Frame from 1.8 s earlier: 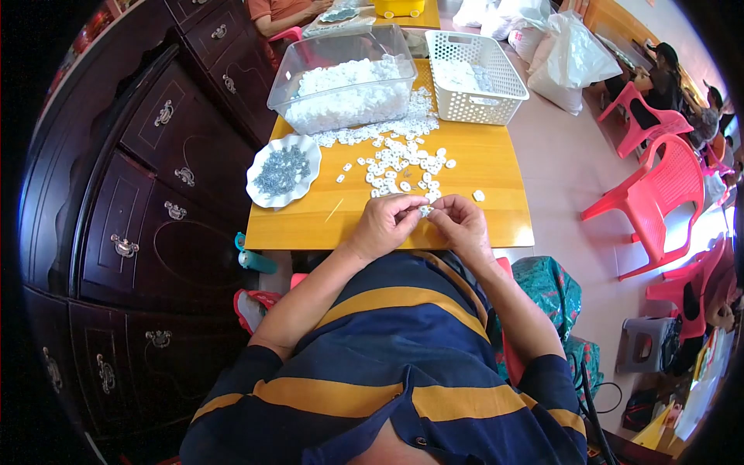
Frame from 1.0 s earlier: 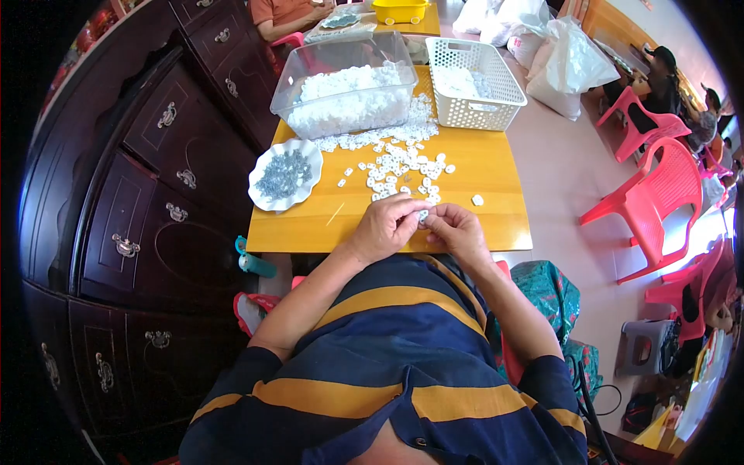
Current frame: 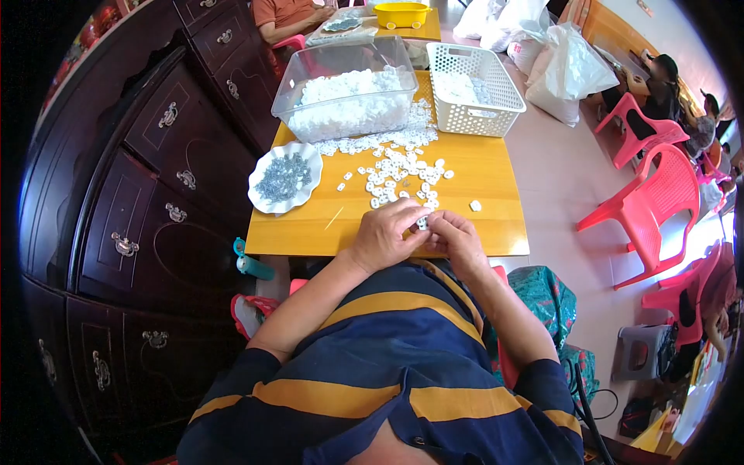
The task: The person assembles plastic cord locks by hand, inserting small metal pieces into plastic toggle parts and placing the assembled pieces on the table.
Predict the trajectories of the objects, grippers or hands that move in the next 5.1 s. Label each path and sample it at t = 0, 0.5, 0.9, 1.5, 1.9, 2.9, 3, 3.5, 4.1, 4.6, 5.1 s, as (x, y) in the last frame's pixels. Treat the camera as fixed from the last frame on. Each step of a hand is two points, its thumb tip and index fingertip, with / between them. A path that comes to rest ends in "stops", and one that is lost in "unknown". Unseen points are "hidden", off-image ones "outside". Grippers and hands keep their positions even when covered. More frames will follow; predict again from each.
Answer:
left hand: (426, 230)/(428, 210) (426, 230)/(427, 212) (427, 231)/(428, 212) (427, 230)/(427, 211) (426, 231)/(426, 213) (424, 220)/(420, 228) (424, 220)/(421, 228) (424, 220)/(420, 227) (424, 232)/(428, 208) (424, 231)/(425, 218) (425, 231)/(424, 214)

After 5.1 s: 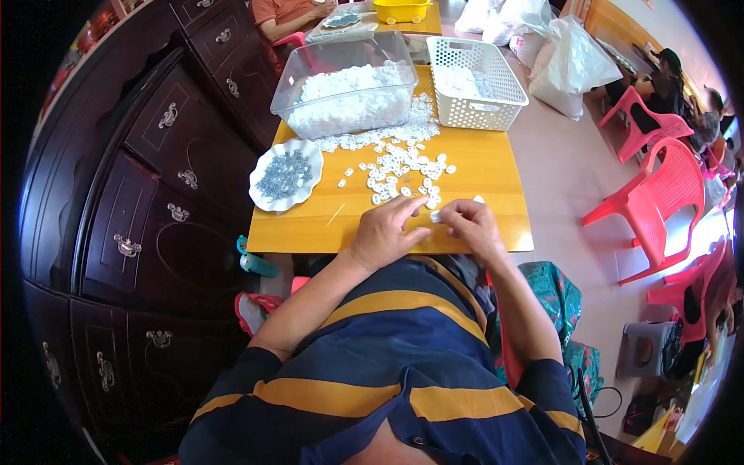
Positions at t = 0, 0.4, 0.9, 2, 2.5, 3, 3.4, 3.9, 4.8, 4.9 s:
white plastic cord lock: (436, 216) (489, 211) hidden (491, 202) stops
left hand: (427, 228)/(425, 211) (428, 212)/(426, 201) (431, 208)/(424, 209) (376, 195)/(373, 197) (419, 194)/(413, 195) (423, 182)/(416, 181) (413, 186)/(413, 187) (416, 197)/(421, 199) (422, 203)/(427, 193) (421, 205)/(426, 194)
right hand: (444, 213)/(441, 220) (496, 208)/(500, 209) (494, 200)/(501, 193) (445, 205)/(447, 202) (446, 208)/(450, 204) (447, 209)/(452, 208) (447, 213)/(453, 210) (439, 210)/(440, 206) (432, 213)/(437, 209) (432, 215)/(437, 210)

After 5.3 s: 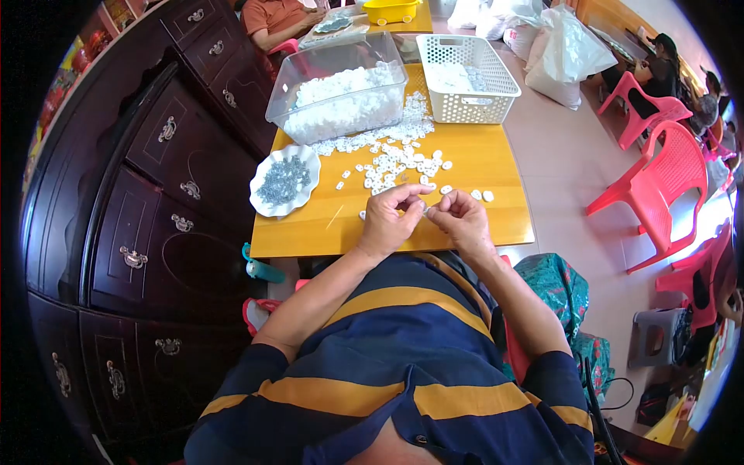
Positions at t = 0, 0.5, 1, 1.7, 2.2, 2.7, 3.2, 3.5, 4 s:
white plastic cord lock body: (427, 210) (448, 197) (455, 194) (444, 198) (436, 204) (430, 208) (425, 215) stops
white plastic toggle cap: hidden hidden hidden (425, 192) (412, 196) (409, 199) (415, 208) stops
left hand: (421, 205)/(428, 192) (422, 189)/(425, 178) (432, 190)/(429, 187) (423, 191)/(427, 191) (407, 192)/(418, 191) (405, 193)/(411, 192) (411, 200)/(417, 200) stops
right hand: (430, 211)/(440, 209) (451, 196)/(459, 194) (458, 191)/(459, 187) (447, 199)/(447, 193) (440, 204)/(439, 199) (434, 208)/(433, 204) (429, 215)/(429, 210) stops

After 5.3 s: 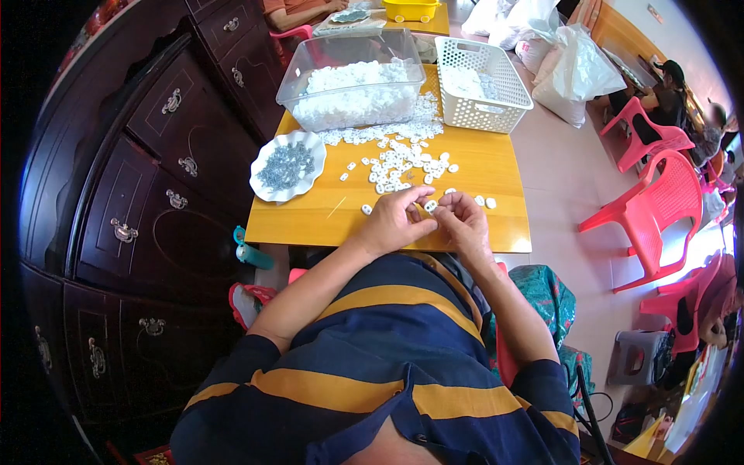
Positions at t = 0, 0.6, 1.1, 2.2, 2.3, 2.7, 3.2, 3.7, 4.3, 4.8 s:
white plastic cord lock body: (432, 210) (426, 213) (429, 213) (431, 213) (442, 211) (460, 209) (481, 208) stops
left hand: (434, 221)/(433, 195) (430, 219)/(433, 203) (431, 220)/(433, 202) (432, 220)/(433, 206) (431, 219)/(431, 203) (411, 191)/(408, 189) (415, 181)/(408, 183) (416, 184)/(411, 184) (407, 163)/(402, 163) (387, 182)/(390, 180)
right hand: (438, 209)/(440, 205) (436, 209)/(438, 208) (438, 208)/(440, 206) (441, 209)/(442, 208) (449, 207)/(450, 205) (479, 207)/(479, 204) (491, 200)/(493, 195) (469, 192)/(471, 188) (423, 186)/(429, 183) (423, 193)/(430, 191)

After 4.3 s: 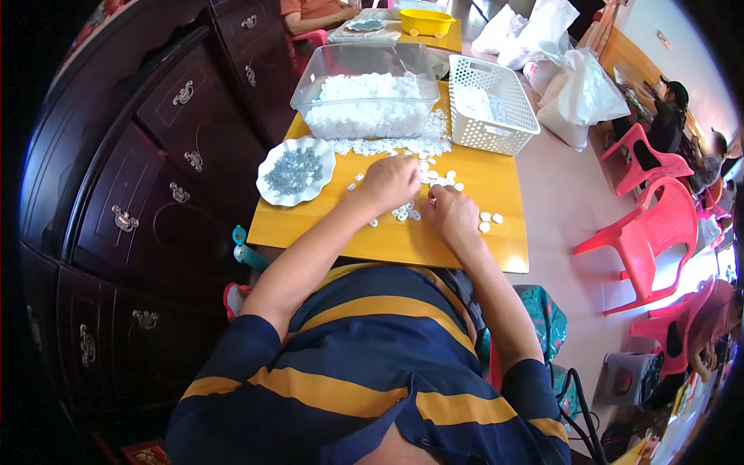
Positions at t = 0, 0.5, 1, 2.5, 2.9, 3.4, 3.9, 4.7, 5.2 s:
white plastic cord lock body: hidden hidden (437, 228) (423, 232) (423, 232) (423, 231) (425, 230) (422, 232) (418, 234)
white plastic toggle cap: (373, 222) (373, 222) (373, 222) (373, 222) (373, 222) (373, 222) (373, 222) (398, 212) (411, 223)
left hand: (416, 179)/(410, 178) (395, 196)/(398, 195) (414, 211)/(415, 210) (421, 224)/(425, 219) (421, 225)/(425, 219) (414, 218)/(420, 211) (371, 210)/(373, 205) (396, 217)/(404, 206) (407, 230)/(418, 218)
right hand: (430, 203)/(435, 200) (429, 210)/(435, 208) (439, 223)/(441, 219) (426, 232)/(431, 226) (426, 233)/(432, 226) (425, 232)/(433, 226) (426, 231)/(433, 225) (424, 233)/(431, 226) (421, 235)/(425, 226)

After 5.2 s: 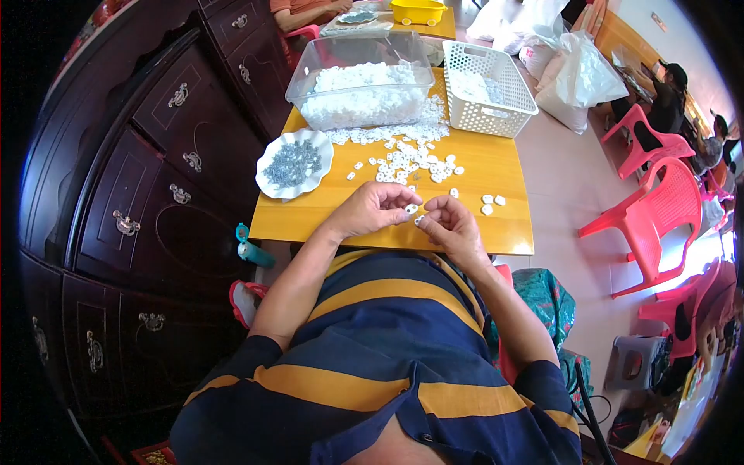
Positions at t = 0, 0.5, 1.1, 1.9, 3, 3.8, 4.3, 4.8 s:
left hand: (409, 215)/(419, 203) (397, 188)/(405, 189) (399, 193)/(411, 194) (407, 203)/(415, 204) (416, 212)/(418, 211) (429, 227)/(430, 203) stops
right hand: (423, 220)/(427, 211) (424, 219)/(429, 211) (423, 221)/(428, 212) (420, 225)/(424, 217) (420, 222)/(425, 216) (431, 212)/(427, 216) stops

